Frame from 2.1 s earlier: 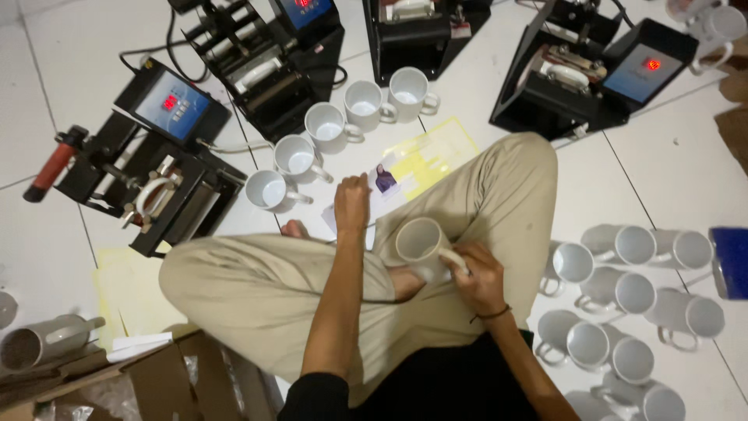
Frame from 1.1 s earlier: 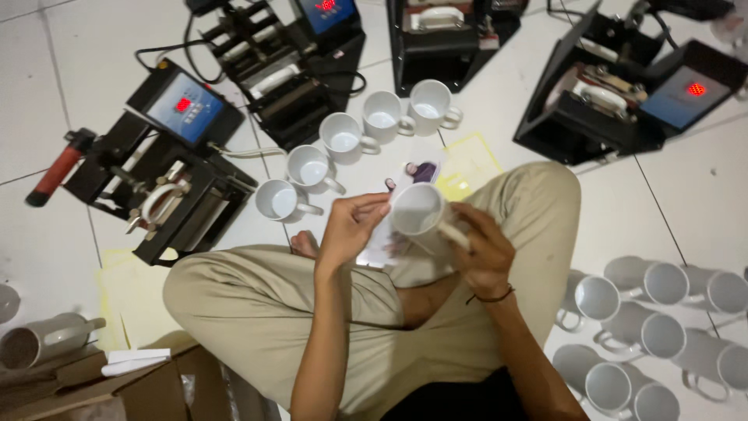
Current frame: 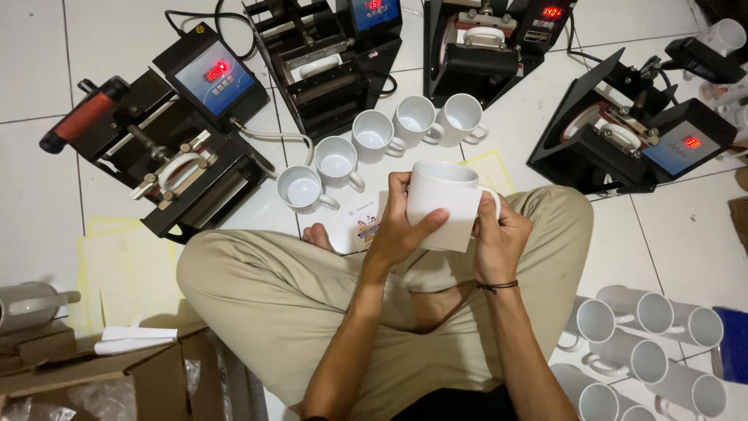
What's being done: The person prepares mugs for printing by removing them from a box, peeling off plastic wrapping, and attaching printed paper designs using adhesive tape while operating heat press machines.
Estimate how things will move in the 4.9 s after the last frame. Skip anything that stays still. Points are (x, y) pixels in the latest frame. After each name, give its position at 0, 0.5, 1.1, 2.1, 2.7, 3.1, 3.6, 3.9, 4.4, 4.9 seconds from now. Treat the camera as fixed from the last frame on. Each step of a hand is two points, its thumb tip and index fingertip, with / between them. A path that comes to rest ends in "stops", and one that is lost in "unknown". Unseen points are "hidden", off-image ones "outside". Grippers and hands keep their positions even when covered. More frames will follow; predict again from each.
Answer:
white ceramic mug: (443, 203) (439, 204) (434, 211) (409, 223) (408, 229) (413, 224) stops
printed paper design with purple portrait: (442, 219) (438, 217) (433, 221) (406, 235) (405, 240) (410, 234) stops
left hand: (446, 222)/(423, 186) (450, 223)/(430, 188) (445, 230)/(431, 205) (415, 237)/(400, 202) (401, 246)/(411, 215) (411, 250)/(416, 216) (417, 249)/(416, 219) (415, 251)/(413, 222) (416, 252)/(410, 222) (420, 248)/(417, 216)
right hand: (486, 198)/(475, 235) (480, 202)/(471, 235) (468, 205)/(466, 239) (422, 259)/(447, 219) (419, 265)/(446, 226) (430, 258)/(449, 221) (430, 257)/(452, 221) (429, 258)/(450, 220) stops

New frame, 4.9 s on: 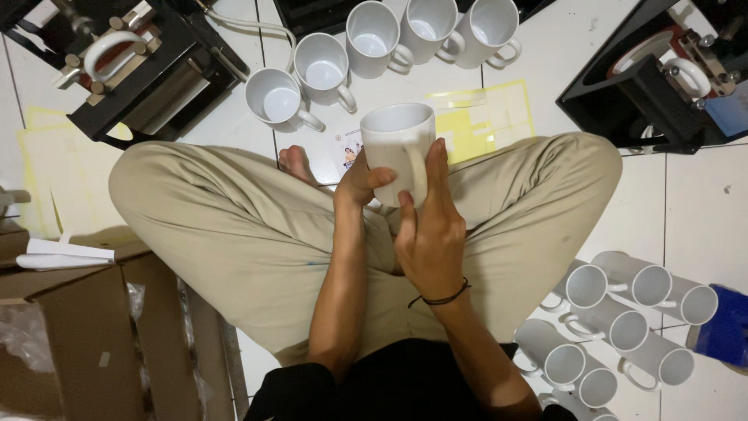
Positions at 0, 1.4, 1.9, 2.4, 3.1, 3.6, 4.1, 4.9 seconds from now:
white ceramic mug: (399, 152) (399, 141) (410, 135) (379, 126) (388, 130) (390, 127) (383, 121) (378, 117)
printed paper design with purple portrait: (394, 164) (397, 153) (408, 141) (380, 140) (389, 148) (390, 144) (384, 137) (379, 128)
left hand: (404, 187)/(407, 148) (414, 171)/(409, 141) (420, 147)/(409, 140) (403, 162)/(364, 125) (407, 163)/(385, 123) (409, 160)/(388, 121) (404, 154)/(381, 118) (408, 145)/(376, 122)
right hand: (407, 199)/(436, 154) (387, 185)/(413, 163) (419, 162)/(437, 137) (387, 174)/(411, 130) (442, 105)/(465, 113) (446, 110)/(466, 107) (435, 126)/(441, 120) (407, 157)/(432, 130)

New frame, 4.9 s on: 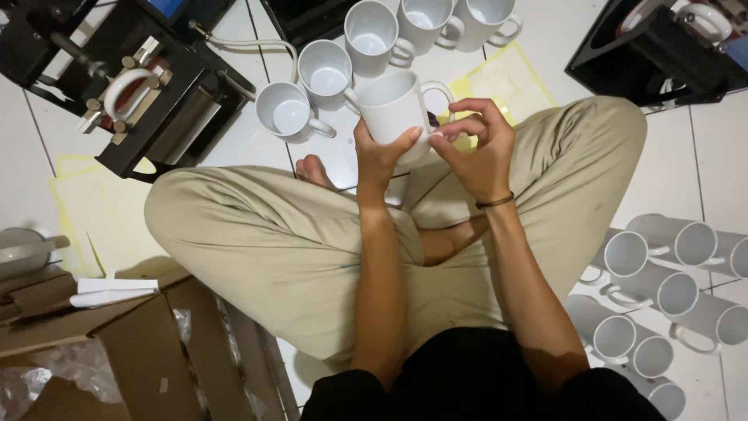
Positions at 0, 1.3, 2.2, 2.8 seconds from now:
right hand: (430, 145)/(453, 114) (411, 136)/(464, 94) (418, 132)/(452, 98) (428, 123)/(447, 102)

